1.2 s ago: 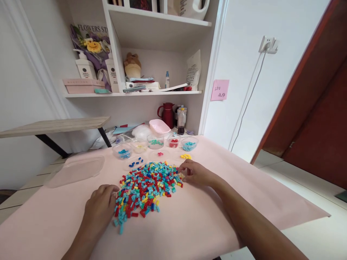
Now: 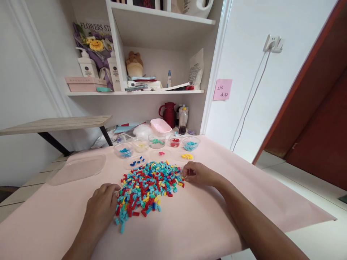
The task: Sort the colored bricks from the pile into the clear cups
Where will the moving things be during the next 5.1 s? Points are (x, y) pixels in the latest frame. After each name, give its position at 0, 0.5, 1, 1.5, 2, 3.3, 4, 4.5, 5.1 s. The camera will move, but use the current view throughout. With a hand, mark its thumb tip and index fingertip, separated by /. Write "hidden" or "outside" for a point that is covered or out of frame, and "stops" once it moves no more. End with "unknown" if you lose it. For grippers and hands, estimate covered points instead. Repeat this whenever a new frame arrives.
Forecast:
thin cream stick piece: hidden hidden hidden (186, 176) (186, 176) (186, 176) (185, 174) (185, 174) (173, 162)
right hand: (188, 180)/(185, 179) (188, 178)/(185, 177) (188, 176)/(181, 175) (189, 168)/(186, 167) (182, 177)/(182, 176) (190, 167)/(188, 167) (190, 178)/(188, 179) (190, 174)/(189, 177) (177, 163)/(179, 166)

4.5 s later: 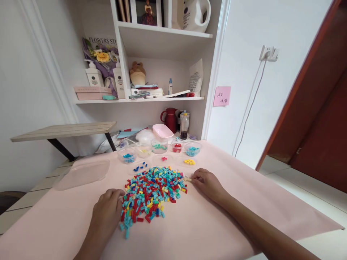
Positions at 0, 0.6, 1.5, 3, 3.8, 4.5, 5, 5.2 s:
thin cream stick piece: (188, 179) (176, 168) (157, 146) hidden hidden hidden hidden hidden
small pale brick: hidden hidden hidden hidden (185, 175) (185, 179) (170, 165) (151, 146)
right hand: (193, 180)/(192, 182) (180, 169)/(181, 171) (160, 144)/(158, 146) (189, 183)/(184, 180) (192, 183)/(190, 183) (192, 184)/(188, 184) (173, 166)/(173, 168) (154, 148)/(153, 149)

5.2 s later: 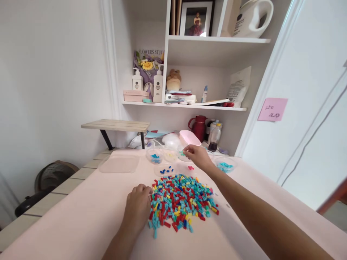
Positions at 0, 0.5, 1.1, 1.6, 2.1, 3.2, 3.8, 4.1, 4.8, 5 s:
small light blue brick: hidden hidden hidden hidden hidden (213, 191) (216, 195) (216, 193) (231, 158) hidden
right hand: (186, 153)/(184, 154) (189, 152)/(185, 152) (226, 178)/(222, 179) (223, 192)/(219, 192) (221, 196)/(216, 194) (219, 199)/(216, 198) (222, 202)/(218, 199) (220, 201)/(218, 199) (232, 161)/(232, 161) (237, 151)/(237, 147)

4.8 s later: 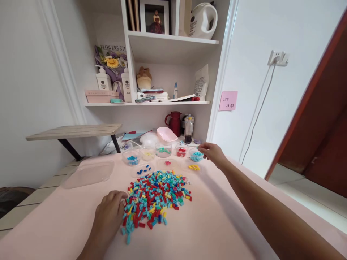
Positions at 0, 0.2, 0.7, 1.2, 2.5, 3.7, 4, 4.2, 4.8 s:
right hand: (199, 151)/(199, 151) (203, 141)/(203, 138) (190, 169)/(187, 170) (190, 182)/(186, 180) (192, 182)/(185, 184) (193, 184)/(187, 183) (195, 183)/(189, 184) (195, 184)/(190, 186) (194, 189)/(188, 187)

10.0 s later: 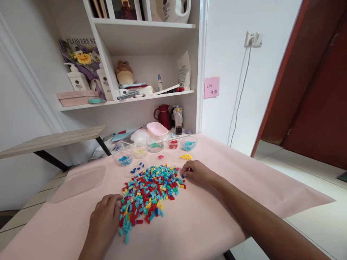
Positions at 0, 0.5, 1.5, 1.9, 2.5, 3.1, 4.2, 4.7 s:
small dark blue brick: (183, 176) (183, 176) (183, 176) (182, 175) (180, 174) (136, 170) hidden hidden
left hand: (116, 203)/(123, 200) (116, 203)/(123, 200) (116, 204)/(123, 201) (116, 203)/(123, 201) (116, 207)/(124, 202) (115, 211)/(123, 203) (113, 205)/(122, 203) (114, 203)/(122, 201)
right hand: (186, 174)/(183, 176) (187, 175)/(180, 175) (186, 174)/(181, 173) (186, 176)/(180, 175) (184, 174)/(181, 175) (141, 168)/(140, 168) (192, 168)/(190, 170) (191, 168)/(186, 170)

